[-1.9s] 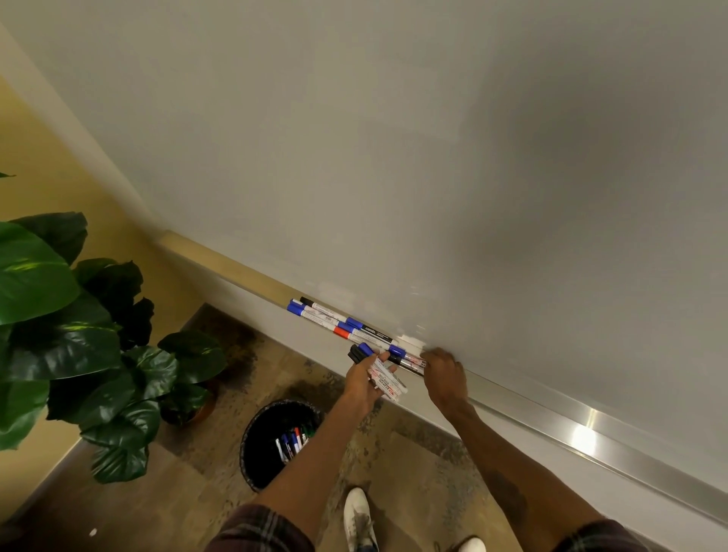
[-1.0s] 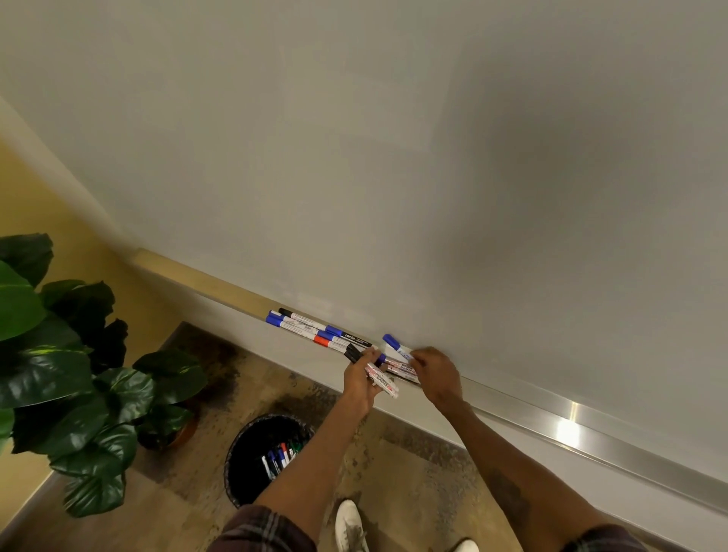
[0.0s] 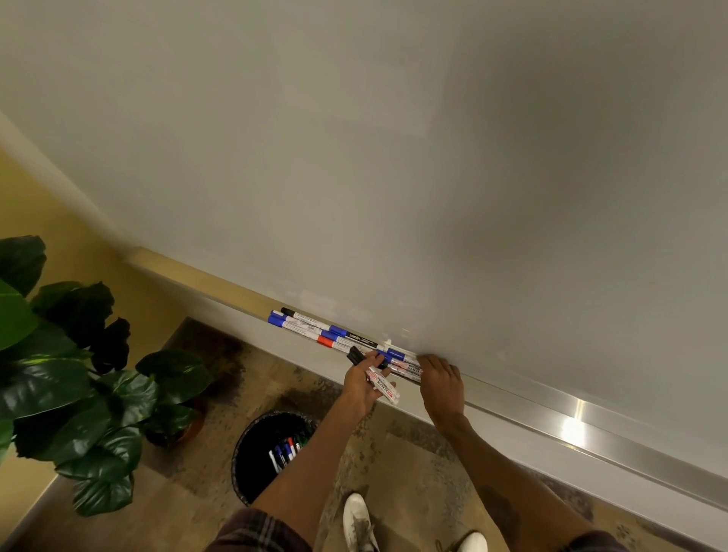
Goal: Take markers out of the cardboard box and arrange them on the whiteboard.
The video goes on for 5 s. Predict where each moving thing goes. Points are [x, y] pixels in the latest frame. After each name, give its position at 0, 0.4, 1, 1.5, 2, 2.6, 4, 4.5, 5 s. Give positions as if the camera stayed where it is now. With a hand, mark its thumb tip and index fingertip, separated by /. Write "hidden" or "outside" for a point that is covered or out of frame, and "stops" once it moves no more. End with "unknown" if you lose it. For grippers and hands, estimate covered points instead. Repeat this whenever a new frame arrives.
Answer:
bunch of black-capped white markers: [374, 376] [373, 379] [374, 380] [377, 383] [391, 382] [435, 383] [459, 390] stops
left hand: [379, 360]/[381, 359] [380, 364]/[381, 362] [379, 366]/[380, 362] [381, 368]/[383, 364] [397, 369]/[400, 362] [435, 368]/[447, 362] [421, 398]/[416, 362] stops
right hand: [417, 395]/[420, 369] [455, 380]/[451, 379] [439, 371]/[433, 373] [436, 374]/[429, 372] [421, 370]/[414, 367] [438, 396]/[434, 381] [476, 403]/[472, 388] [490, 398]/[485, 391] [490, 407]/[480, 391]

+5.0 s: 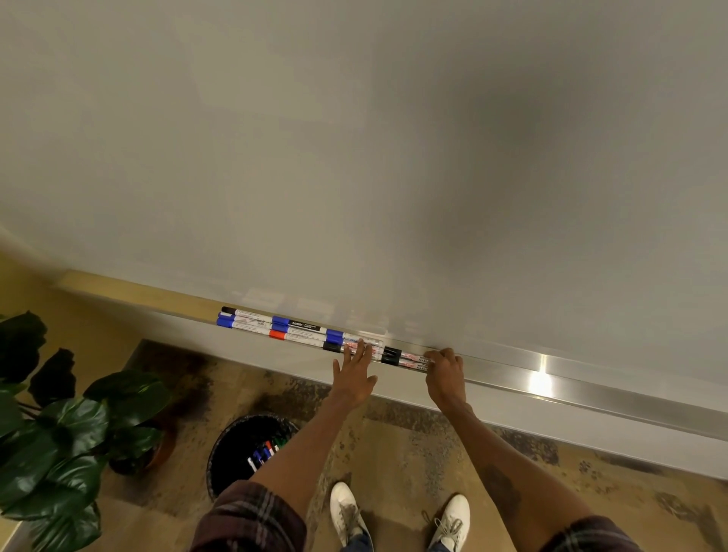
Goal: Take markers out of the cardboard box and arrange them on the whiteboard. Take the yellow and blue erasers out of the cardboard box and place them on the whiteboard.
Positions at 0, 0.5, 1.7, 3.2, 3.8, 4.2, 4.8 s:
bunch of black-capped white markers: [407, 360] [407, 360] [422, 366] stops
left hand: [374, 375]/[367, 343] [374, 377]/[367, 344] [423, 376]/[412, 347] outside outside outside outside
right hand: [437, 369]/[428, 356] [437, 370]/[427, 355] [457, 379]/[467, 361] outside outside outside outside

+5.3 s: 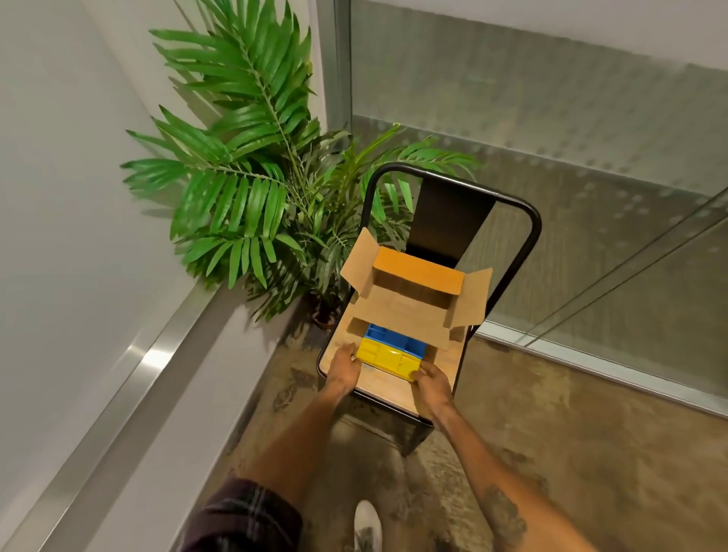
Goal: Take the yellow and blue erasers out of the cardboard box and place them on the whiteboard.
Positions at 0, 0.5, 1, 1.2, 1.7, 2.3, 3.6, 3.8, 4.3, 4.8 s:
yellow eraser: [388, 360] [375, 365] [297, 408] [255, 449] outside outside outside outside outside outside
left hand: [355, 364]/[364, 355] [341, 373]/[349, 355] [247, 441]/[257, 419] [192, 504]/[206, 474] outside outside outside outside outside outside
right hand: [415, 378]/[411, 371] [405, 382]/[396, 375] [331, 419]/[328, 405] [288, 459]/[283, 445] outside outside outside outside outside outside

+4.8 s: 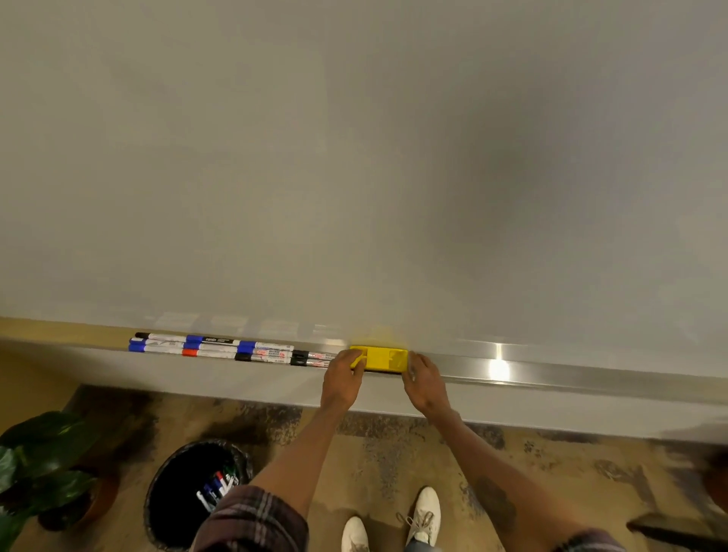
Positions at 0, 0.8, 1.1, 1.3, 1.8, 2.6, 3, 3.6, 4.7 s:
left hand: [364, 363]/[363, 353] [565, 454]/[557, 418] [723, 546]/[701, 500] outside outside outside outside outside outside
right hand: [407, 371]/[409, 357] [606, 467]/[620, 450] outside outside outside outside outside outside outside

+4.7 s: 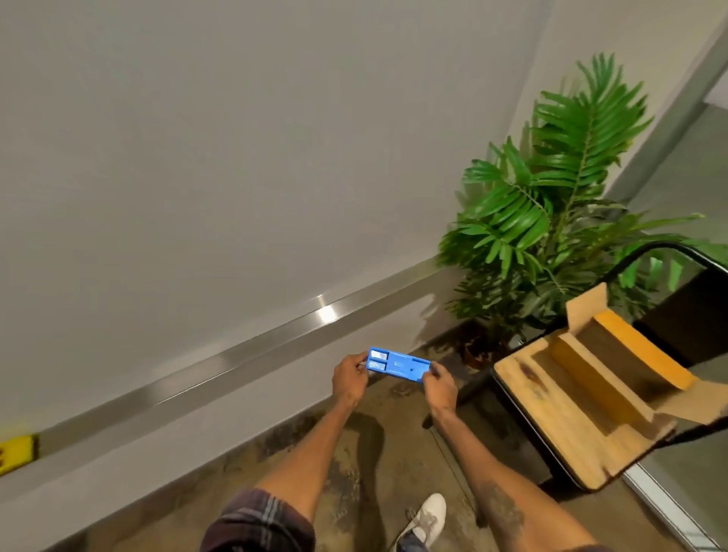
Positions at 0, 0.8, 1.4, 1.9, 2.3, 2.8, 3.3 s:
blue eraser: [398, 364] [202, 404] [99, 410] [84, 414] [85, 418] [78, 421] [64, 428]
left hand: [360, 368]/[368, 354] [156, 442]/[155, 417] [60, 452]/[51, 434] [47, 444]/[41, 433] [45, 447]/[38, 437] outside outside
right hand: [425, 378]/[429, 367] [232, 403]/[234, 387] [130, 401]/[118, 394] [103, 405]/[105, 403] [108, 402]/[113, 402] [103, 409]/[106, 405] [81, 423]/[90, 415]

